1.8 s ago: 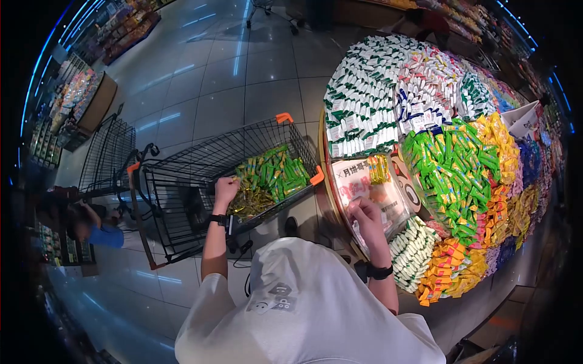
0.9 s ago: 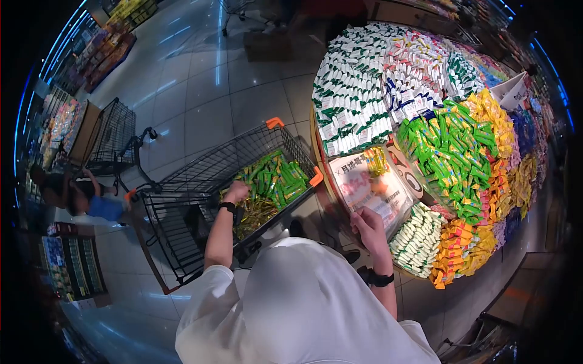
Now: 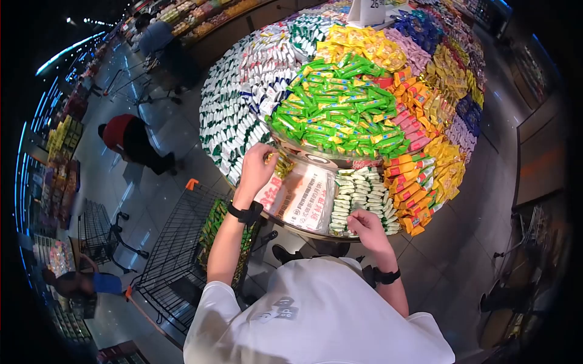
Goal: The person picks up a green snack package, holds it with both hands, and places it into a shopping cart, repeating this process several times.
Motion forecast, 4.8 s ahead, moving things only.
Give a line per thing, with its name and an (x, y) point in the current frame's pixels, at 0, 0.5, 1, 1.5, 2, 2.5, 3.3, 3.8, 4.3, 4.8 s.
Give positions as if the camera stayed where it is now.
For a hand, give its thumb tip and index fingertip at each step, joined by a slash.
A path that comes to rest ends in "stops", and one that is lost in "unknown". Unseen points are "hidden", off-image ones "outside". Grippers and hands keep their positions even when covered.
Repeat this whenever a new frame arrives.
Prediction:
green snack package: hidden hidden (304, 104) (294, 182) (276, 205) (279, 208) (275, 205) (223, 221) (182, 238) (195, 248)
left hand: (277, 155)/(273, 152) (310, 112)/(301, 113) (302, 103)/(298, 106) (268, 177)/(271, 180) (249, 205)/(258, 210) (256, 209)/(264, 222) (250, 209)/(261, 218) (201, 228)/(214, 228) (177, 246)/(182, 247) (200, 248)/(204, 253)
right hand: (348, 220)/(349, 224) (411, 225)/(408, 230) (407, 219)/(405, 225) (334, 207)/(339, 187) (292, 207)/(289, 201) (303, 195)/(299, 203) (300, 192)/(299, 203) (253, 208)/(256, 216) (231, 220)/(235, 226) (242, 216)/(245, 222)

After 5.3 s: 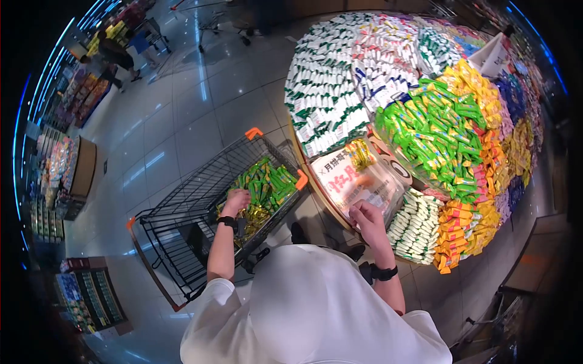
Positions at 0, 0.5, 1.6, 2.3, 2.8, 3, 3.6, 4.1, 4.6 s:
green snack package: hidden hidden (440, 135) (389, 184) (353, 215) (354, 216) (357, 211) (339, 209) (241, 182)
left hand: (246, 191)/(247, 192) (356, 153)/(355, 154) (437, 143)/(439, 132) (374, 189)/(371, 194) (343, 215)/(342, 222) (344, 213)/(341, 226) (336, 205)/(334, 217) (316, 203)/(312, 216) (233, 194)/(238, 204)
right hand: (353, 207)/(352, 214) (424, 236)/(420, 242) (463, 262)/(458, 268) (407, 220)/(404, 225) (370, 210)/(368, 215) (372, 210)/(371, 217) (381, 206)/(379, 216) (365, 204)/(365, 213) (315, 196)/(317, 202)

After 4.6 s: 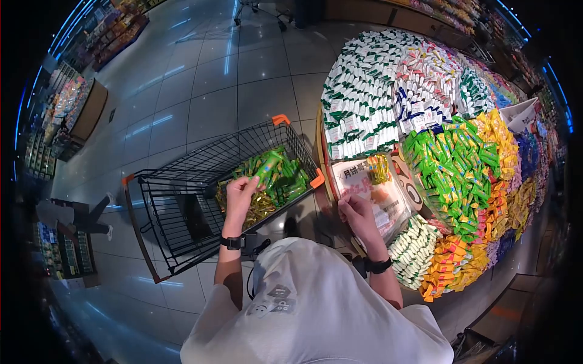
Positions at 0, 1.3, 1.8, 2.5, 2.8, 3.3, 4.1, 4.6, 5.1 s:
green snack package: hidden hidden hidden (464, 167) (469, 179) (394, 237) (387, 235) (395, 232) (389, 223)
left hand: (256, 177)/(258, 189) (363, 167)/(362, 165) (449, 179)/(452, 169) (466, 172)/(466, 165) (470, 177)/(470, 173) (396, 241)/(398, 233) (364, 221)/(362, 229) (376, 217)/(373, 228) (371, 210)/(367, 220)
right hand: (341, 201)/(341, 207) (408, 252)/(405, 255) (440, 292)/(436, 294) (443, 299)/(440, 301) (436, 283)/(432, 285) (407, 246)/(401, 252) (409, 239)/(404, 246) (416, 238)/(411, 246) (411, 227)/(407, 237)

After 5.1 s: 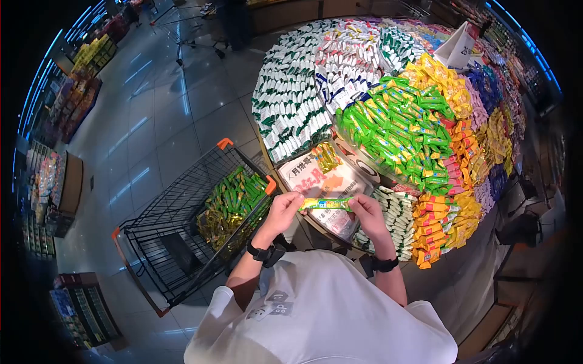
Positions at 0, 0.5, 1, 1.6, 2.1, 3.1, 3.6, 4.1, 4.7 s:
green snack package: (325, 203) (204, 187) (214, 210) hidden hidden hidden hidden hidden hidden
green snack package: hidden hidden hidden hidden hidden (422, 128) (370, 181) (317, 205) (305, 207)
left hand: (301, 196)/(303, 207) (197, 196)/(202, 201) (217, 215)/(219, 220) (234, 188)/(235, 188) (348, 142)/(346, 138) (416, 133)/(415, 123) (360, 189)/(357, 181) (307, 210)/(306, 197) (284, 200)/(282, 209)
right hand: (350, 201)/(351, 211) (297, 199)/(301, 206) (285, 200)/(288, 206) (332, 218)/(332, 224) (394, 237)/(393, 242) (433, 254)/(430, 259) (398, 218)/(393, 225) (340, 208)/(339, 214) (329, 205)/(326, 211)

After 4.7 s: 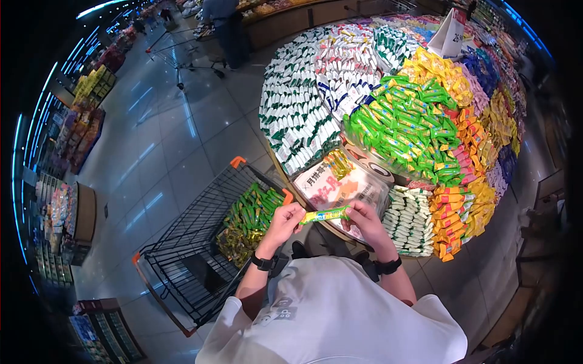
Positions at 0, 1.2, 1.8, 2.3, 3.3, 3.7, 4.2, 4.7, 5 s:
green snack package: (325, 215) (335, 199) (276, 218) (228, 228) hidden hidden hidden hidden hidden
green snack package: hidden hidden hidden hidden hidden hidden hidden (447, 140) (423, 184)
left hand: (303, 210)/(303, 220) (260, 204)/(267, 213) (256, 218)/(262, 227) (233, 232)/(235, 237) (288, 187)/(289, 187) (404, 151)/(401, 142) (439, 142)/(439, 130) (440, 146)/(444, 137) (409, 192)/(414, 179)
right hand: (348, 210)/(346, 216) (360, 194)/(356, 202) (296, 209)/(300, 215) (294, 214)/(298, 217) (374, 224)/(375, 227) (430, 243)/(429, 246) (464, 265)/(461, 269) (453, 254)/(452, 257) (438, 232)/(435, 235)

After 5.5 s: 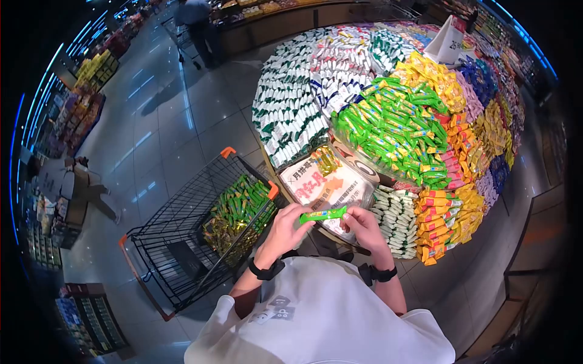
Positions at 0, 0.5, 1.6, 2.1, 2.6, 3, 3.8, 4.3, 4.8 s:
green snack package: (323, 215) (296, 206) (314, 207) (250, 193) (213, 216) hidden hidden hidden hidden
left hand: (312, 224)/(310, 213) (272, 205)/(275, 208) (289, 197)/(288, 209) (231, 198)/(235, 206) (217, 221)/(218, 226) (219, 220)/(219, 224) (297, 161)/(297, 158) (392, 140)/(395, 129) (394, 140)/(399, 131)
right hand: (345, 217)/(343, 223) (319, 206)/(318, 211) (337, 211)/(340, 220) (306, 210)/(308, 217) (286, 206)/(288, 212) (291, 210)/(292, 215) (364, 229)/(363, 233) (421, 250)/(419, 252) (436, 255)/(433, 257)

